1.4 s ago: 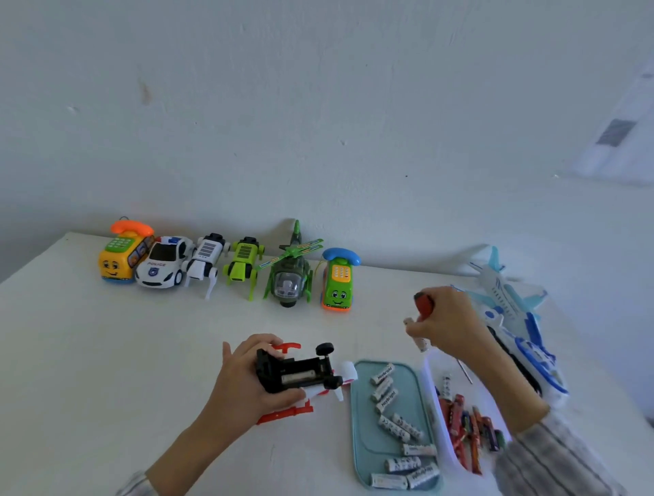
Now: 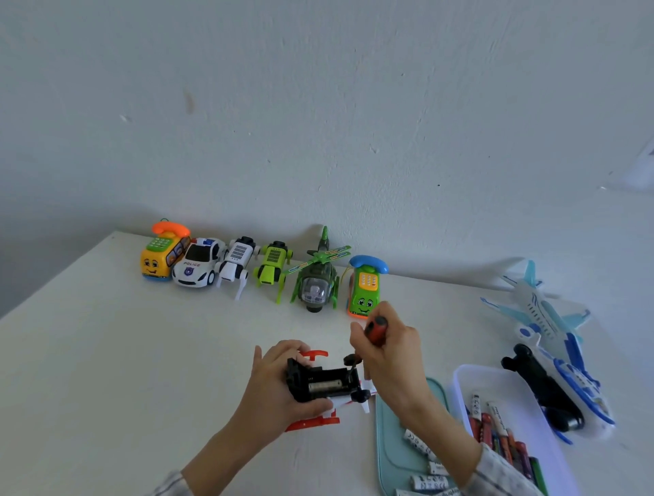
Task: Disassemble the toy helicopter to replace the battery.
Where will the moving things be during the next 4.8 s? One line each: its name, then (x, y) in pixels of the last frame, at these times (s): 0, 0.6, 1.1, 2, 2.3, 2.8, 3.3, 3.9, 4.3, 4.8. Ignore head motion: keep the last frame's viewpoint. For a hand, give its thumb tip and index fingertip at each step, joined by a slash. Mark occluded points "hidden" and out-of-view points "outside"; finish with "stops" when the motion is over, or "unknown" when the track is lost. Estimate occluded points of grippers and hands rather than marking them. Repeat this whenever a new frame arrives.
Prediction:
red-handled screwdriver: (374, 335) (398, 350) (376, 329) (369, 357) stops
white AA battery: (325, 386) (322, 381) (330, 380) (329, 380) (328, 378) (502, 439) stops
white AA battery: (434, 443) (434, 443) (434, 443) (434, 443) (434, 443) (434, 443) (431, 438) (418, 394) (337, 383) (326, 388)
right hand: (355, 322)/(371, 335) (401, 332)/(410, 344) (383, 326)/(392, 325) (348, 382)/(341, 381) (334, 373)/(334, 376) (499, 421)/(496, 424) (451, 431)/(420, 406) (407, 387)/(396, 369) (335, 379)/(340, 381) (342, 379)/(347, 392)

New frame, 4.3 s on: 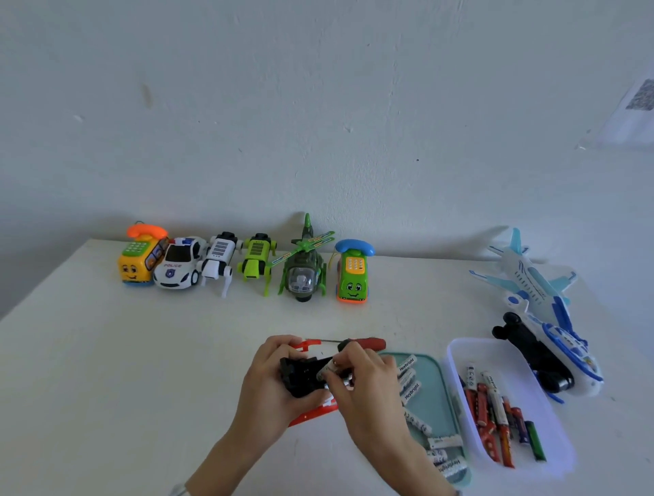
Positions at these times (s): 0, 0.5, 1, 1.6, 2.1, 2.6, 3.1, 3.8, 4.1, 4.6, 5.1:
red and white toy helicopter: (312, 380) (313, 381) (311, 381) (320, 376) (322, 375) (315, 377) (311, 374) (319, 369) (320, 370) (322, 372) (302, 370)
white AA battery: (327, 371) (318, 377) (314, 377) (321, 371) (321, 372) (318, 372) (317, 374) (321, 366) stops
white AA battery: (417, 421) (417, 421) (417, 421) (411, 416) (401, 375) (334, 361) (318, 365) (321, 357) stops
white AA battery: (410, 392) (410, 392) (410, 392) (410, 392) hidden hidden hidden (408, 393) (409, 402) (381, 356) (360, 355)
left hand: (331, 394)/(311, 362) (333, 393)/(311, 361) (330, 390)/(312, 359) (328, 392)/(305, 361) (328, 394)/(309, 360) (331, 391)/(308, 361) (329, 394)/(317, 358) (328, 388)/(312, 350) (329, 389)/(312, 354) (330, 393)/(314, 348) (330, 393)/(316, 350)
right hand: (326, 367)/(331, 369) (333, 365)/(340, 378) (326, 370)/(338, 392) (421, 418)/(411, 408) (400, 389)/(394, 373) (346, 369)/(342, 369) (342, 372)/(344, 379) (405, 386)/(396, 378) (444, 452)/(415, 421) (379, 354)/(382, 345) (313, 370)/(313, 373)

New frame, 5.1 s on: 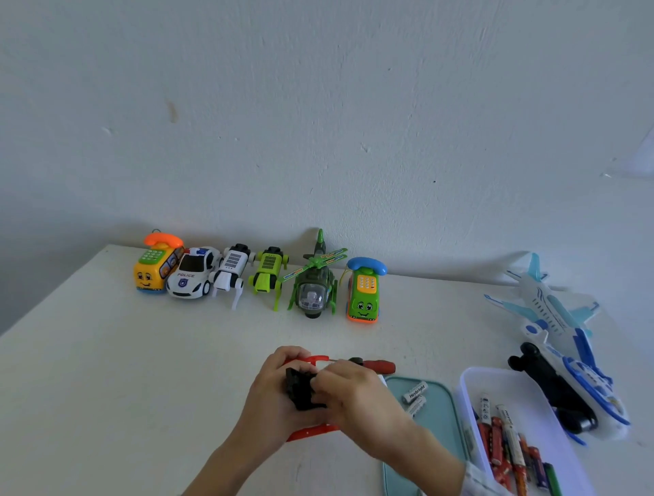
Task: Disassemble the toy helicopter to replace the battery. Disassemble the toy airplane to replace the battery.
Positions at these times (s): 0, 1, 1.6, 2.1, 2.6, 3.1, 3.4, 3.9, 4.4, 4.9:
red and white toy helicopter: (309, 394) (328, 388) (338, 388) (339, 391) (383, 353) (428, 296) (410, 294) stops
blue and white toy helicopter: (576, 389) (576, 389) (576, 389) (576, 389) (576, 389) (576, 389) (576, 389) (576, 389) (573, 384) (605, 391)
white AA battery: (370, 381) (328, 375) hidden hidden hidden hidden hidden hidden hidden hidden
left hand: (337, 420)/(324, 372) (338, 417)/(320, 362) (342, 399)/(343, 371) (337, 403)/(341, 389) (361, 321)/(365, 303) (366, 368)/(357, 361) (364, 371)/(363, 336) (362, 370)/(361, 336) (359, 368)/(360, 337) (351, 369)/(347, 337)
right hand: (320, 394)/(320, 398) (333, 416)/(343, 341) (340, 400)/(355, 348) (340, 416)/(358, 350) (362, 402)/(387, 337) (411, 300)/(437, 290) (395, 292)/(417, 285) (454, 298)/(480, 286) (547, 387)/(581, 362) (590, 399)/(612, 369)

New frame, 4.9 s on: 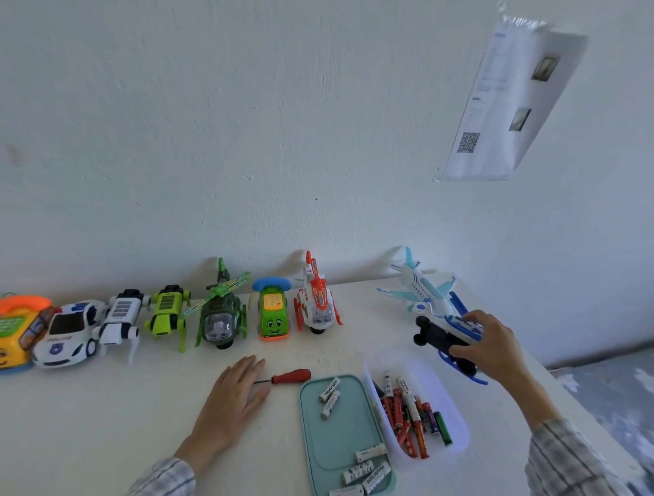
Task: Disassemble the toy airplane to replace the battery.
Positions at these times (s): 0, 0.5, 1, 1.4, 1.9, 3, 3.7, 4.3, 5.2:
blue and white toy helicopter: (452, 340) (349, 347) (207, 461) (157, 386) (128, 417) (207, 417) (207, 410) (207, 407) (206, 404)
red-handled screwdriver: (285, 377) (285, 377) (285, 377) (285, 377) (263, 380) (286, 350) (251, 352) (246, 345) (208, 344)
left hand: (266, 385)/(262, 356) (261, 434)/(243, 369) (223, 451)/(218, 399) (185, 365)/(186, 354) (159, 392)/(144, 395) (246, 417)/(228, 390) (243, 414)/(225, 391) (244, 412)/(227, 390) (247, 405)/(228, 385)
right hand: (452, 350)/(461, 323) (354, 356)/(367, 324) (230, 446)/(235, 406) (192, 406)/(202, 372) (247, 383)/(249, 371) (278, 341)/(302, 321) (241, 352)/(251, 330) (238, 350)/(249, 328) (199, 341)/(205, 324)

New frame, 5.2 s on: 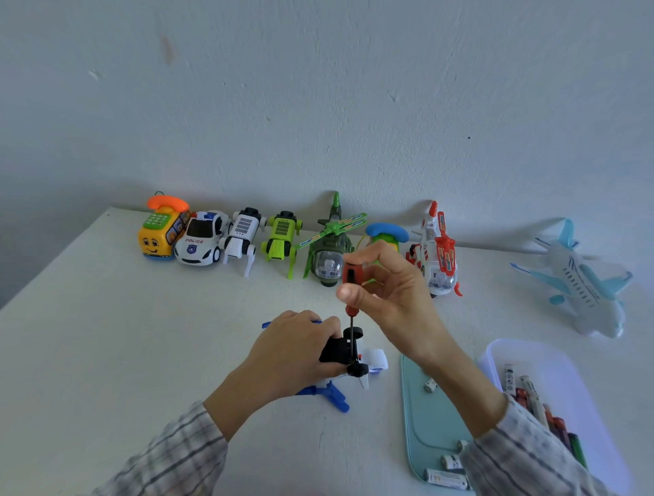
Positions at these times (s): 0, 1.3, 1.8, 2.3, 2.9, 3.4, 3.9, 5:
red-handled screwdriver: (352, 297) (374, 291) (376, 289) (368, 291) (376, 287) (367, 289) (367, 290) (372, 288)
right hand: (334, 287)/(344, 269) (382, 269)/(384, 257) (389, 268)/(391, 259) (375, 271)/(374, 256) (380, 265)/(384, 256) (368, 262)/(375, 256) (356, 262)/(368, 256) (378, 264)/(379, 252)

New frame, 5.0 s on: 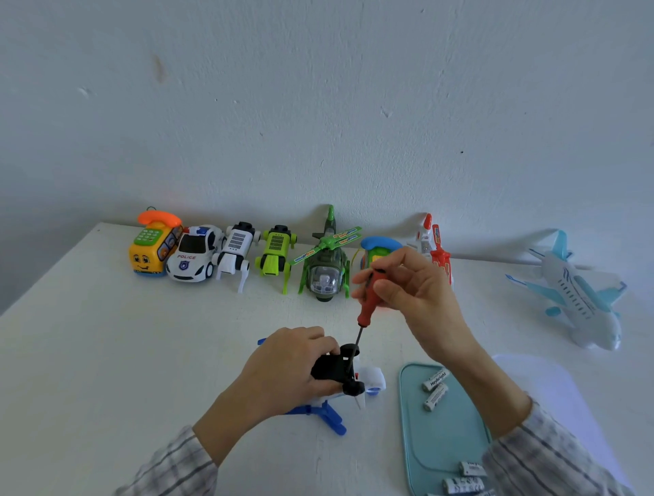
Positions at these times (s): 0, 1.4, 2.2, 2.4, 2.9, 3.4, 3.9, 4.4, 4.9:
blue and white toy helicopter: (330, 374) (330, 372) (331, 376) (331, 376) (331, 378) (329, 376) (319, 385) (322, 384) (333, 386)
red-handled screwdriver: (368, 307) (370, 306) (376, 311) (363, 312) (398, 315) (414, 355) (405, 342) (398, 343) (425, 363)
left hand: (356, 379)/(344, 351) (357, 381)/(344, 350) (356, 385)/(344, 352) (356, 385)/(342, 353) (353, 387)/(343, 355) (351, 390)/(336, 355) (322, 408)/(302, 331) (329, 400)/(314, 348) (337, 404)/(325, 362)
right hand: (374, 283)/(375, 272) (369, 282)/(375, 276) (359, 314)/(369, 291) (347, 315)/(352, 284) (385, 302)/(405, 283) (415, 342)/(439, 331) (392, 331)/(424, 319) (381, 335)/(407, 319) (422, 356)/(437, 364)

